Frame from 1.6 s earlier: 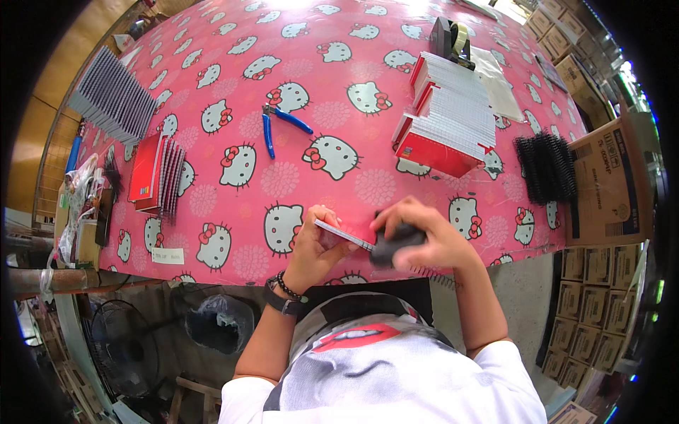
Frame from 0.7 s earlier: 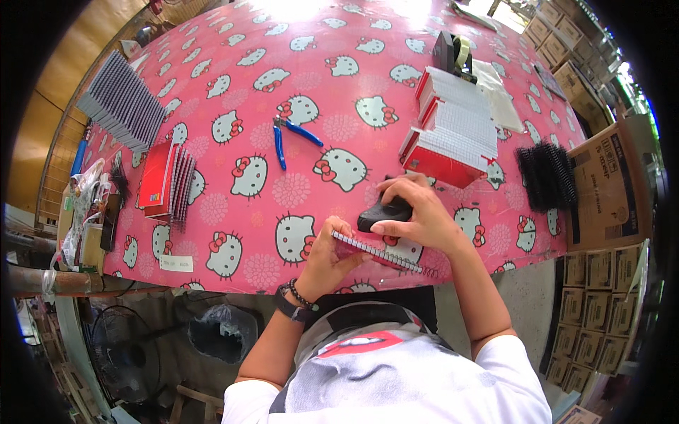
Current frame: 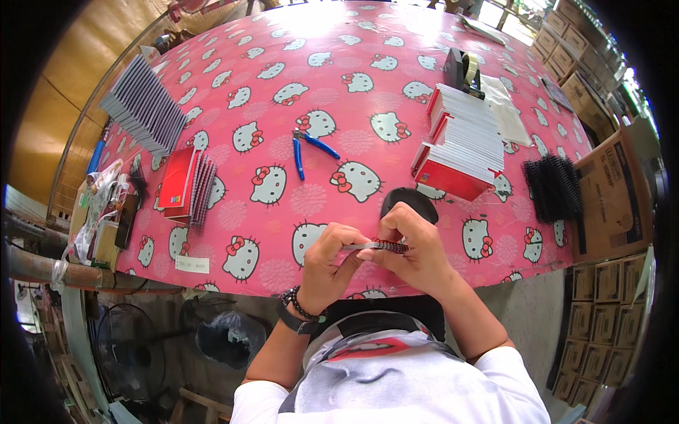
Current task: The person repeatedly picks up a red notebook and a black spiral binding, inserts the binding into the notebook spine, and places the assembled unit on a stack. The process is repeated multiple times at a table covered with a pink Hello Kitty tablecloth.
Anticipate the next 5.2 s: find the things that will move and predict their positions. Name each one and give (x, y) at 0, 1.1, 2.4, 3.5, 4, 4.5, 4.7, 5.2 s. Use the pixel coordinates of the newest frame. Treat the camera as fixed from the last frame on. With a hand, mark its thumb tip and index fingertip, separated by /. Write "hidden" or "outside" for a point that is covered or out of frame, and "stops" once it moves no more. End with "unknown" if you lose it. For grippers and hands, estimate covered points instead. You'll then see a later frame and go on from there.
black rubber pad: (408, 202) (331, 205) (308, 231) (308, 231) (308, 231) (308, 231) (308, 231) (295, 222)
red notebook: (372, 248) (184, 172) (178, 177) stops
red notebook: (452, 181) (452, 181) (428, 234) (410, 246) (398, 253) (378, 257) stops
black spiral coil: (386, 246) hidden (191, 179) stops
black spiral coil: hidden hidden hidden (463, 255) (446, 260) (437, 275) (438, 286) (426, 286)
left hand: (368, 253)/(360, 241) (198, 140)/(192, 139) (412, 238)/(428, 227) (417, 253)/(412, 241) (401, 259)/(398, 247) (417, 280)/(419, 267) (415, 288)/(421, 272) (411, 287)/(418, 274)
right hand: (363, 256)/(376, 230) (347, 222)/(343, 186) (524, 182)/(533, 178) (458, 258)/(456, 247) (446, 261)/(440, 253) (435, 271)/(420, 249) (377, 219)/(354, 204) (328, 231)/(305, 220)

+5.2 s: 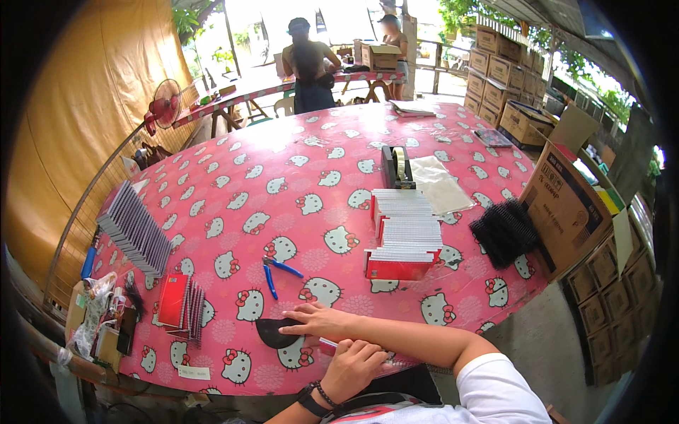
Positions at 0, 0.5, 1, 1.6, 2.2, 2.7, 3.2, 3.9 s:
black rubber pad: (276, 333) (366, 314) (366, 316) (378, 342) (363, 328) (350, 313) (322, 316) (322, 316)
red notebook: (345, 350) (351, 354) (347, 353) (335, 350) (341, 346) (344, 348) (331, 345) (300, 350)
black spiral coil: (397, 363) (392, 365) (388, 362) (398, 363) (380, 356) (358, 351) (329, 335) (303, 342)
left hand: (385, 367)/(387, 355) (376, 372)/(381, 362) (366, 367)/(360, 354) (355, 355)/(341, 334) (361, 355)/(335, 336) (360, 352)/(335, 333) (338, 340)/(329, 334) (322, 346)/(311, 338)
right hand: (306, 336)/(284, 330) (379, 344)/(358, 319) (365, 338)/(363, 316) (385, 361)/(373, 335) (371, 351)/(369, 323) (353, 328)/(357, 299) (338, 357)/(332, 319) (318, 348)/(319, 334)

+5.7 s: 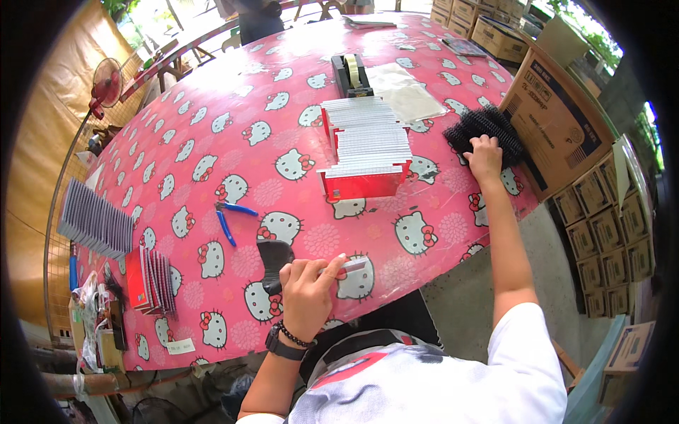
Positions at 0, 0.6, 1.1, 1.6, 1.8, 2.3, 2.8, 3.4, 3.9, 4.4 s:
black rubber pad: (275, 262) (275, 262) (275, 262) (275, 262) (275, 262) (275, 262) (311, 258) (340, 309) (316, 288) (308, 272)
red notebook: (339, 268) (334, 267) (322, 286) (323, 287) (323, 288) (309, 304) (307, 297) (318, 300) (309, 301) (324, 292)
black spiral coil: hidden (457, 149) (369, 255) (374, 265) (371, 277) (379, 287) (376, 297) (366, 301) (354, 303) (355, 286)
left hand: (331, 277)/(342, 256) (335, 273)/(342, 256) (331, 288)/(330, 273) (330, 288)/(332, 276) (330, 291)/(330, 279) (355, 305)/(348, 291) (358, 314)/(347, 296) (332, 302)/(324, 295) (321, 299)/(277, 265) (313, 301)/(297, 290)
right hand: (467, 152)/(473, 142) (457, 141)/(460, 135) (368, 261)/(353, 252) (363, 273)/(356, 270) (365, 285)/(352, 275) (311, 259)/(296, 244) (337, 274)/(318, 247) (373, 325)/(353, 295) (340, 303)/(332, 278) (324, 297)/(323, 270)

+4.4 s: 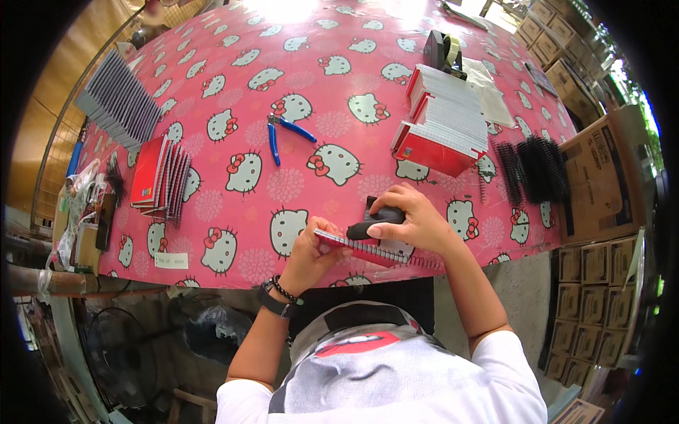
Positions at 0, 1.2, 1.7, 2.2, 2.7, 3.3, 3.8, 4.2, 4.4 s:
black rubber pad: (377, 219) (368, 203) (365, 211) (336, 207) stops
red notebook: (359, 248) (346, 239) (111, 177) (156, 154) (149, 165) stops
red notebook: (434, 156) (434, 156) (434, 156) (421, 152) (414, 222) (353, 237) (361, 235) stops
black spiral coil: (387, 253) (353, 232) (108, 155) (165, 156) (162, 166) stops
left hand: (342, 254)/(331, 236) (352, 242)/(342, 232) (77, 186)/(76, 180) (158, 125)/(147, 114) (410, 235)/(428, 206) (335, 239)/(353, 226) (339, 243)/(363, 221) (333, 245)/(360, 223) (337, 239)/(367, 216)
right hand: (376, 252)/(372, 224) (344, 247)/(355, 226) (371, 233)/(364, 190) (436, 154)/(438, 138) (421, 227)/(424, 216) (495, 156)/(495, 141) (427, 193)/(425, 173) (441, 293)/(446, 281) (408, 292)/(413, 284)

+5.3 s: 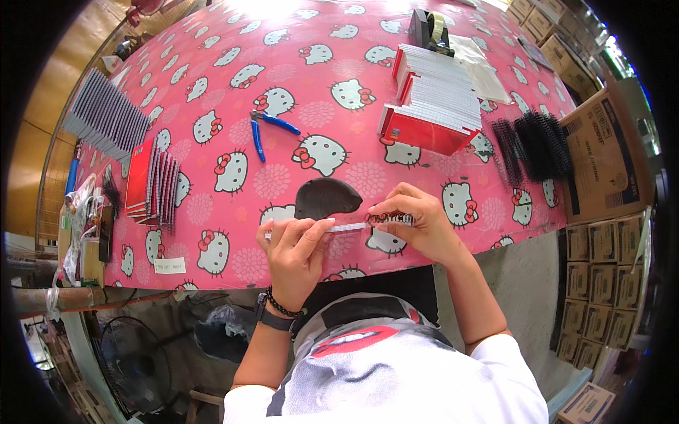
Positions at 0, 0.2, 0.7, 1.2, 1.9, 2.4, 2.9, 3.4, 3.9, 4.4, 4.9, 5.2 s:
black rubber pad: (326, 198) (326, 198) (326, 198) (326, 198) (372, 188) (373, 199) (369, 219) (362, 220) (343, 225) (338, 198) (312, 185) (312, 185)
red notebook: (328, 230) (328, 230) (327, 232) (311, 241) (326, 229) (326, 227) (327, 241) (313, 236) (334, 236) (340, 234) (331, 230) (320, 231)
black spiral coil: (390, 218) (390, 215) (386, 225) (406, 248) (418, 250) (402, 252) (385, 254) (374, 253) (344, 230) (348, 229) (342, 216) (337, 222)
left hand: (324, 236)/(331, 221) (327, 236)/(331, 223) (330, 239)/(329, 224) (367, 258)/(365, 246) (381, 240)/(377, 233) (377, 243)/(368, 233) (340, 249)/(329, 238) (326, 232)/(287, 204) (334, 239)/(308, 220) (334, 237)/(309, 219) (322, 228)/(313, 216) (322, 228)/(314, 219)
right hand: (383, 227)/(371, 211) (383, 222)/(374, 209) (380, 232)/(368, 220) (374, 209)/(355, 182) (387, 209)/(374, 164) (378, 230)/(361, 190) (392, 240)/(375, 224) (388, 232)/(365, 219) (382, 221)/(347, 220) (338, 216)/(334, 178) (332, 224)/(323, 201) (318, 237)/(322, 214)

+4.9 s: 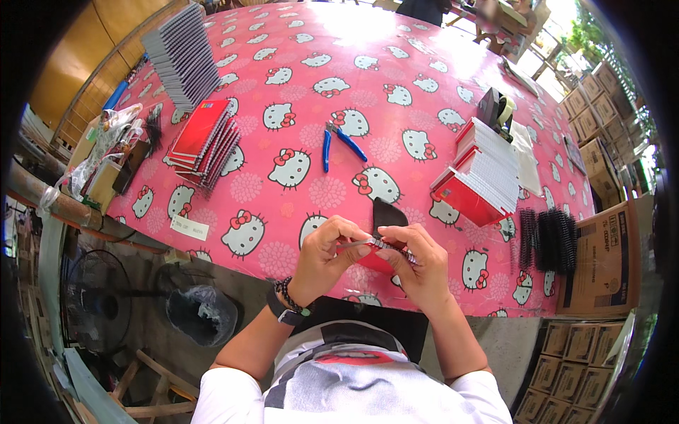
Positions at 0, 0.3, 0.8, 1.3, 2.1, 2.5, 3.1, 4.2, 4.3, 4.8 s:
black rubber pad: (387, 215) (387, 215) (387, 215) (361, 230) (332, 188) stops
red notebook: (377, 255) (369, 253) (356, 247) (196, 131) (191, 136) (192, 145) stops
black spiral coil: (388, 247) (384, 251) (363, 230) (214, 132) (207, 140) (208, 150) stops
stack of red spiral notebooks: (208, 148) (208, 148) (208, 148) (208, 148) (208, 148) (200, 160) stops
left hand: (365, 251)/(362, 238) (368, 251)/(364, 241) (343, 232)/(331, 218) (176, 144)/(164, 142) (146, 165)/(160, 151) (158, 164)/(189, 142) (149, 177)/(171, 158) (158, 166)/(193, 144) (160, 168)/(194, 145) (162, 165)/(171, 152)
right hand: (380, 251)/(381, 228) (365, 257)/(377, 239) (354, 253)/(367, 216) (363, 227)/(365, 202) (237, 120)/(237, 115) (220, 116)/(220, 123) (228, 113)/(228, 114) (216, 126)/(227, 124) (216, 126)/(226, 124) (212, 128)/(221, 121)

